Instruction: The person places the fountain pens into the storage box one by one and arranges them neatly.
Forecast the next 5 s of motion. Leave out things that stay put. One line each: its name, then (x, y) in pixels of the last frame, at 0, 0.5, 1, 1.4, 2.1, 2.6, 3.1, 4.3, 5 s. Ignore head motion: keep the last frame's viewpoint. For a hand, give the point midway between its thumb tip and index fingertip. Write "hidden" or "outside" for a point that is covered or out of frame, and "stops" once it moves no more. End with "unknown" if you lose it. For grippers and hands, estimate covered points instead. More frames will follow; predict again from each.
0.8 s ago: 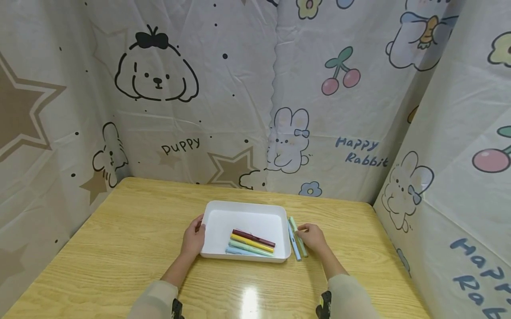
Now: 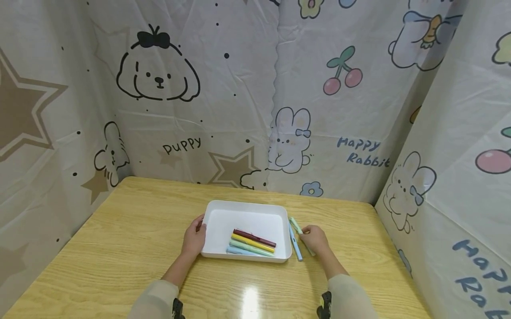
light green fountain pen: (303, 237) (305, 236) (305, 234) (304, 232) (304, 230) (304, 227) (302, 224) (289, 219) (283, 221)
right hand: (299, 231) (302, 230) (302, 229) (301, 227) (301, 226) (300, 224) (298, 221) (285, 217) (279, 218)

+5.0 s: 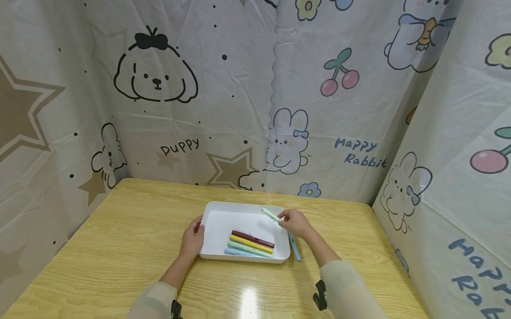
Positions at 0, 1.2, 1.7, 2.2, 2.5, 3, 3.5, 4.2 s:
light green fountain pen: (281, 222) (272, 225) (267, 225) (262, 227) (260, 227) (259, 230) stops
right hand: (277, 219) (268, 222) (263, 224) (259, 225) (257, 226) stops

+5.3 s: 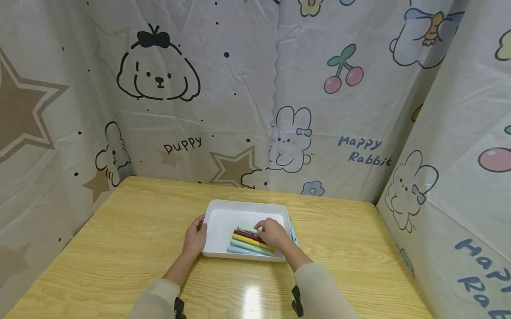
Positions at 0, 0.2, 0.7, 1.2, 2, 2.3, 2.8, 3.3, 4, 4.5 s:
right hand: (255, 229) (255, 229) (254, 230) (255, 227) (265, 216) (271, 214) (283, 212) (291, 218) (293, 227) (292, 230)

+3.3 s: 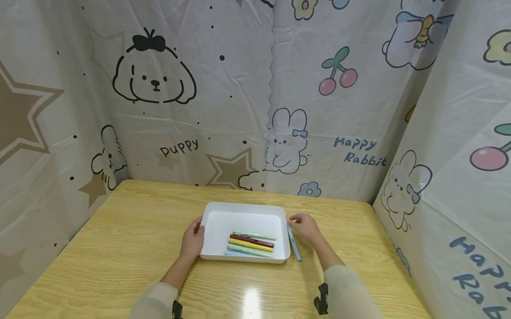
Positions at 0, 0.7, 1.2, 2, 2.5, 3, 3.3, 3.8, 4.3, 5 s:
light blue fountain pen: (294, 242) (294, 242) (294, 241) (299, 238) (305, 234) (305, 230) (302, 227) (295, 224) (290, 222) (284, 222)
right hand: (288, 219) (290, 228) (289, 231) (295, 230) (299, 227) (298, 224) (296, 222) (290, 220) (285, 218) (278, 218)

